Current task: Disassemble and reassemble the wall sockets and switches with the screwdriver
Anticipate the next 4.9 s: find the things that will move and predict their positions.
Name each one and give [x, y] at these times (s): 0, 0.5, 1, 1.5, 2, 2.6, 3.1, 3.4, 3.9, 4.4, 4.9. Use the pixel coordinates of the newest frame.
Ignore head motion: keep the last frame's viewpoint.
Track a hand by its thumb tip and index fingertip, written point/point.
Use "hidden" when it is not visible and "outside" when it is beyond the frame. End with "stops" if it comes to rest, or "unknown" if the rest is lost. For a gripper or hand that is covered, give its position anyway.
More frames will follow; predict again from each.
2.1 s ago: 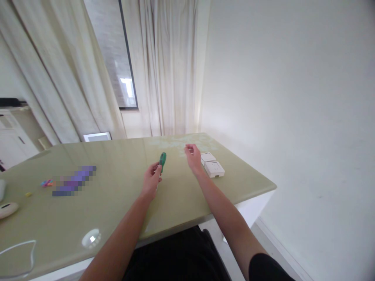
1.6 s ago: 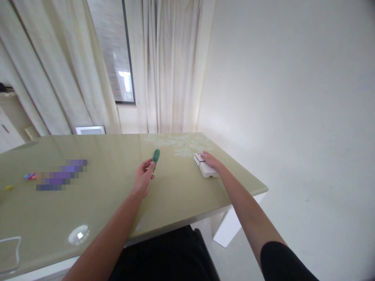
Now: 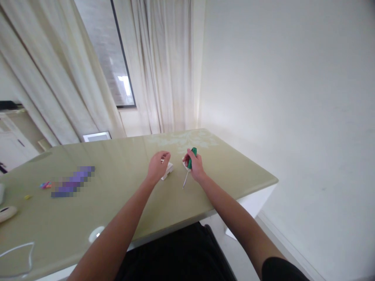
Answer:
green-handled screwdriver: [190, 165] [193, 166] [192, 166] [185, 166] [175, 170] [169, 171] [171, 170] [171, 170] [169, 172] [170, 172] [182, 176]
wall switch box with dark interior: [166, 171] [163, 185] [163, 185] [164, 189] [165, 190] stops
white square switch frame: [166, 167] [161, 169] [145, 171] [138, 176] stops
left hand: [173, 158]/[171, 155] [163, 169]/[161, 163] [153, 171]/[152, 165] [171, 193]/[172, 179] [174, 189]/[173, 181] stops
right hand: [187, 148]/[185, 159] [195, 146]/[190, 156] [197, 145]/[190, 156] [186, 152]/[192, 152] [169, 164]/[176, 162] [171, 175]/[172, 170] [173, 175]/[174, 168] [173, 174]/[173, 169] [172, 176]/[171, 169] [171, 175]/[172, 169] [180, 181]/[185, 176]

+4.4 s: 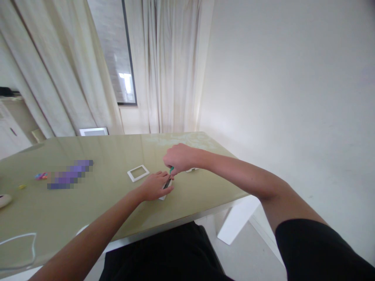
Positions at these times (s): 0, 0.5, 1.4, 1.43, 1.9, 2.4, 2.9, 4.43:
green-handled screwdriver: [171, 170] [182, 175] [189, 184] [189, 184] [186, 183] [173, 170] [177, 167] [179, 180]
wall switch box with dark interior: [165, 187] [165, 187] [162, 186] [162, 186] [157, 185] [161, 186] stops
left hand: [173, 188]/[173, 180] [173, 187]/[172, 181] [171, 181]/[167, 178] [171, 181]/[167, 178] [131, 169]/[127, 168] [165, 178]/[164, 175] [166, 177]/[164, 174] [163, 173]/[161, 172]
right hand: [172, 173]/[173, 168] [180, 179]/[185, 176] [187, 187]/[186, 183] [187, 187]/[186, 183] [184, 186]/[184, 183] [172, 174]/[176, 171] [171, 173]/[177, 173] [175, 181]/[180, 186]

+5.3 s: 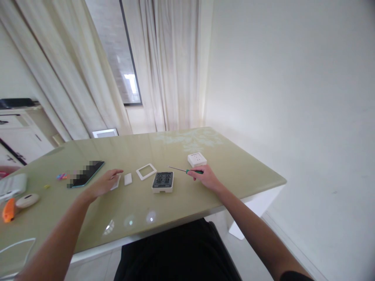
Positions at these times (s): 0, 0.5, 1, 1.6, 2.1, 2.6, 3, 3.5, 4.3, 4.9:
green-handled screwdriver: [189, 171] [188, 170] [188, 171] [187, 168] [186, 164] [177, 166] [177, 169] [170, 162] [175, 163] [176, 162]
wall switch box with dark interior: [163, 182] [163, 182] [163, 182] [165, 182] [168, 194] stops
white switch rocker: [128, 179] [129, 178] [134, 173] stops
white switch rocker: [115, 183] [122, 179] [128, 174] [125, 175] stops
left hand: [125, 173]/[123, 172] [131, 180]/[129, 175] [138, 172]/[137, 169] [168, 173]/[167, 170] [175, 181]/[174, 182] stops
right hand: [187, 172]/[188, 176] [187, 171]/[189, 177] [187, 171]/[190, 178] [188, 170]/[191, 167] [184, 151]/[187, 144] [172, 154]/[173, 146] [173, 157]/[173, 151] [161, 156]/[166, 155] [169, 150]/[172, 151] [169, 151]/[173, 152]

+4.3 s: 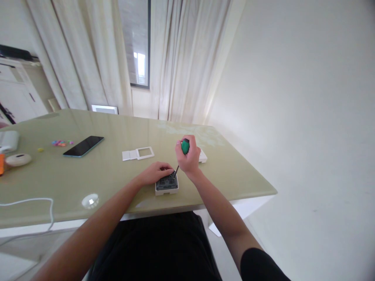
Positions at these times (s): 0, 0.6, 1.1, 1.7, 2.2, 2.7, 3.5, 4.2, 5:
green-handled screwdriver: [183, 154] [184, 154] [184, 154] [185, 155] [186, 155] [185, 155] [182, 161] [180, 160] [168, 158]
wall switch box with dark interior: [167, 183] [167, 183] [167, 183] [167, 183] [167, 183] [168, 183] [167, 183] [167, 179] [161, 174]
right hand: [179, 140]/[182, 142] [179, 141]/[182, 143] [179, 142]/[182, 144] [180, 143]/[183, 145] [182, 142]/[185, 144] [179, 143]/[182, 145] [179, 148]/[181, 148] [171, 148]/[180, 152] [162, 152]/[167, 152]

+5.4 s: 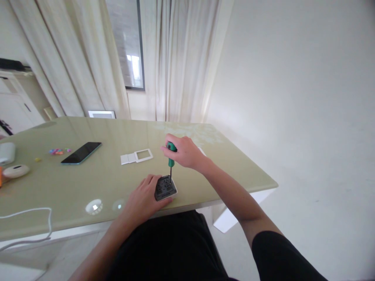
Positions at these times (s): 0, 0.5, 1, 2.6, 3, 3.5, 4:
green-handled screwdriver: [171, 160] [176, 162] [177, 161] [180, 149] [181, 152] [179, 153] [177, 154]
right hand: [161, 150]/[168, 151] [164, 151]/[180, 153] [168, 152]/[178, 154] [169, 153]/[179, 151] [171, 153]/[178, 152] [171, 149]/[178, 151] [169, 156]/[181, 158]

